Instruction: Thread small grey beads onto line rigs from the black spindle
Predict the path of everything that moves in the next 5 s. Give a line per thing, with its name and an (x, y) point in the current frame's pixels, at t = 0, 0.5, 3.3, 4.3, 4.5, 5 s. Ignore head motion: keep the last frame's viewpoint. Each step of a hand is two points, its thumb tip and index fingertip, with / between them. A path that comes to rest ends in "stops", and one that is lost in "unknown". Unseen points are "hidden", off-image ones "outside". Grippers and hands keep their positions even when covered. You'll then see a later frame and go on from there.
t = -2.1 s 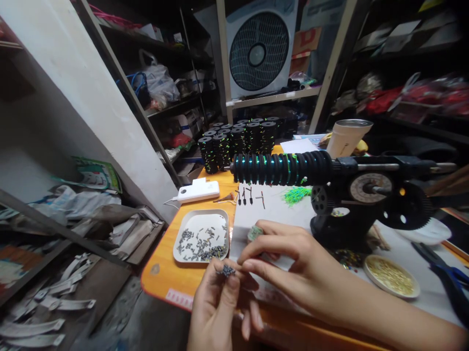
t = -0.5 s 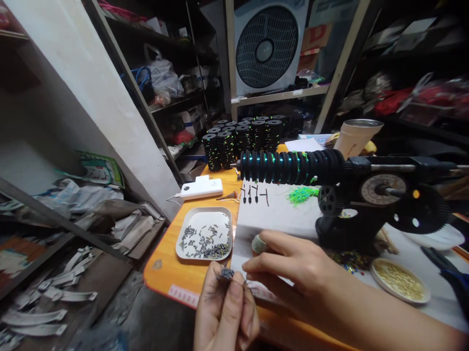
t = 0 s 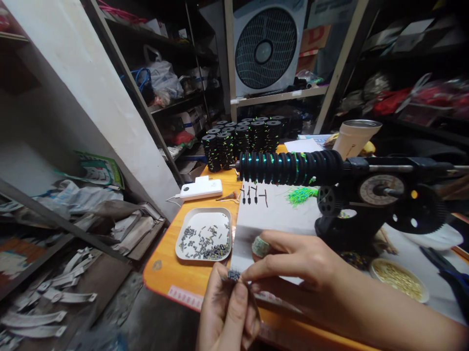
bundle of grey beads on wire threaders: (233, 276) (170, 281) hidden (197, 287) (203, 286) (215, 283)
bundle of red-brown beads on wire threaders: hidden (222, 277) (222, 277) (227, 262) (232, 262) (243, 263)
left hand: (245, 282)/(241, 291) (196, 271)/(197, 283) unknown
right hand: (257, 288)/(245, 288) (268, 266)/(265, 275) (253, 289)/(259, 295) (253, 276)/(247, 285) (253, 271)/(245, 277) (258, 264)/(255, 269)

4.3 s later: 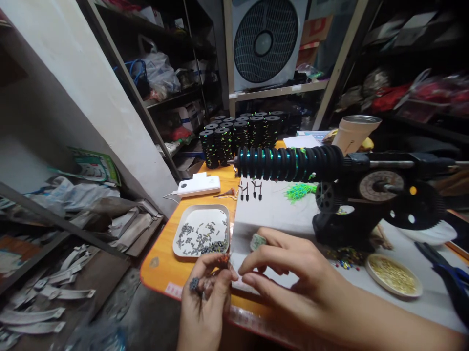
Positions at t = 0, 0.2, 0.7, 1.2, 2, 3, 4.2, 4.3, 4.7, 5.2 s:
bundle of grey beads on wire threaders: (194, 285) (199, 284) (212, 281) (191, 285) (196, 290) (200, 295) (176, 317) (177, 306) (191, 255) (221, 249)
bundle of red-brown beads on wire threaders: (224, 260) (229, 260) (240, 261) (216, 260) (221, 267) (224, 268) hidden hidden hidden (200, 276)
left hand: (226, 267)/(222, 261) (234, 266)/(228, 264) (243, 261)/(227, 245) (229, 263)/(230, 273) (235, 270)/(240, 285) (239, 270)/(239, 291) (209, 274)/(207, 280) (204, 274)/(203, 276) (213, 242)/(213, 237) (232, 245)/(239, 254)
right hand: (250, 274)/(244, 283) (250, 269)/(242, 275) (256, 261)/(252, 267) (258, 260)/(251, 270) (262, 252)/(254, 265) (266, 261)/(259, 273) (266, 271)/(266, 286) (267, 267)/(266, 281) (258, 273)/(260, 285) (260, 244)/(256, 252)

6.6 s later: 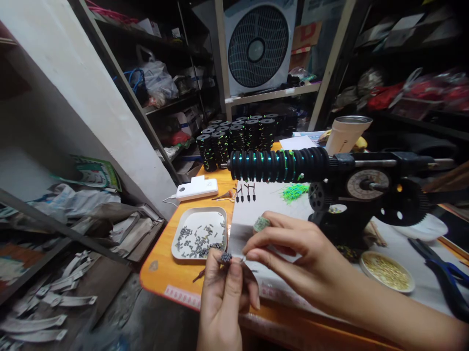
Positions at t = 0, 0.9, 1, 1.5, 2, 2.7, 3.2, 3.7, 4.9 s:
bundle of grey beads on wire threaders: (226, 258) (225, 264) (226, 266) (174, 287) (189, 269) (204, 252) (203, 276) (202, 277) (193, 273)
left hand: (237, 261)/(233, 270) (234, 262)/(234, 280) (234, 264)/(236, 283) (193, 273)/(192, 287) (192, 221)/(191, 223) (225, 249)/(214, 262) (230, 264)/(221, 288) (227, 264)/(218, 288) (207, 257)/(219, 269)
right hand: (252, 249)/(250, 259) (251, 261)/(246, 275) (252, 263)/(246, 278) (263, 273)/(262, 290) (255, 262)/(255, 275) (259, 267)/(260, 279) (256, 289)/(255, 297) (254, 288)/(255, 296) (246, 266)/(241, 275)

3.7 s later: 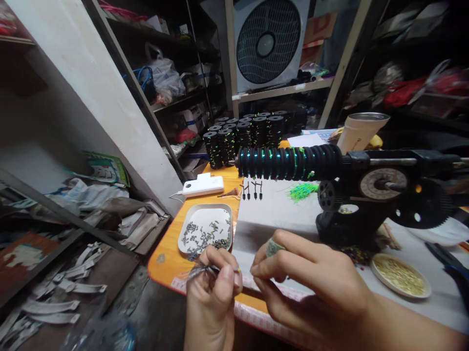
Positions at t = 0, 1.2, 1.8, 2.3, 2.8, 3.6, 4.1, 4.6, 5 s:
bundle of grey beads on wire threaders: (209, 270) (200, 266) (206, 273) (200, 266) (204, 267) (212, 268) (218, 265) (224, 263) (234, 264)
left hand: (234, 259)/(224, 281) (214, 251)/(226, 263) (255, 259)/(249, 255) (239, 260)/(235, 259) unknown
right hand: (261, 283)/(262, 290) (253, 261)/(248, 270) (254, 257)/(248, 264) (259, 285)/(254, 279) (270, 248)/(262, 256) (253, 260)/(257, 253) (242, 278)/(232, 265) (260, 252)/(257, 262) (256, 250)/(251, 260)

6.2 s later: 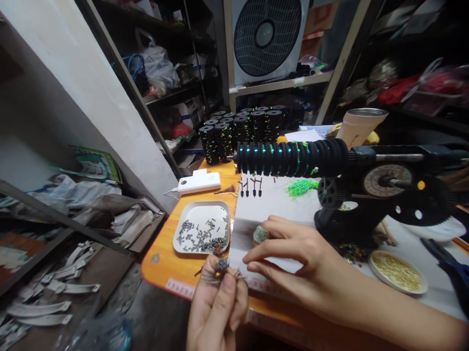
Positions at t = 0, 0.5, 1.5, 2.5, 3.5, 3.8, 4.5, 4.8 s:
bundle of grey beads on wire threaders: (222, 265) (223, 267) (225, 266) hidden (186, 277) (186, 269) (211, 281) (221, 297)
bundle of red-brown beads on wire threaders: (199, 271) (199, 271) (199, 271) (199, 271) (199, 271) (214, 262) (236, 262) (243, 261)
right hand: (254, 262)/(247, 272) (254, 268)/(246, 276) (256, 261)/(250, 272) (268, 263)/(268, 276) (257, 260)/(252, 270) (255, 258)/(250, 267) (252, 268)/(244, 276) (254, 270)/(246, 272)

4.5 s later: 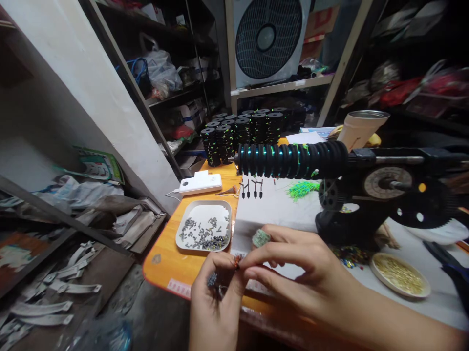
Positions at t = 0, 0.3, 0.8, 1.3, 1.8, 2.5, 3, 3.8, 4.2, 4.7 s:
bundle of grey beads on wire threaders: (213, 281) (222, 297) (200, 283) (201, 286) (203, 285) (201, 297) (172, 287) (235, 255) (240, 252) (226, 269)
bundle of red-brown beads on wire threaders: (237, 261) (243, 260) (211, 269) (211, 270) (216, 267) (205, 283) (196, 267) hidden hidden (194, 270)
left hand: (244, 264)/(239, 275) (243, 268)/(247, 284) (237, 267)/(237, 277) (241, 270)/(236, 277) (243, 270)/(237, 274) (242, 277)/(236, 281) (202, 271)/(195, 268) (226, 259)/(223, 267) (235, 264)/(227, 271) (229, 272)/(233, 274)
right hand: (253, 268)/(245, 276) (255, 270)/(247, 272) (256, 256)/(256, 270) (256, 246)/(257, 258) (252, 260)/(251, 272) (259, 289)/(247, 280) (272, 260)/(262, 273) (262, 258)/(259, 271) (254, 279)/(250, 292) (258, 297)/(244, 313)

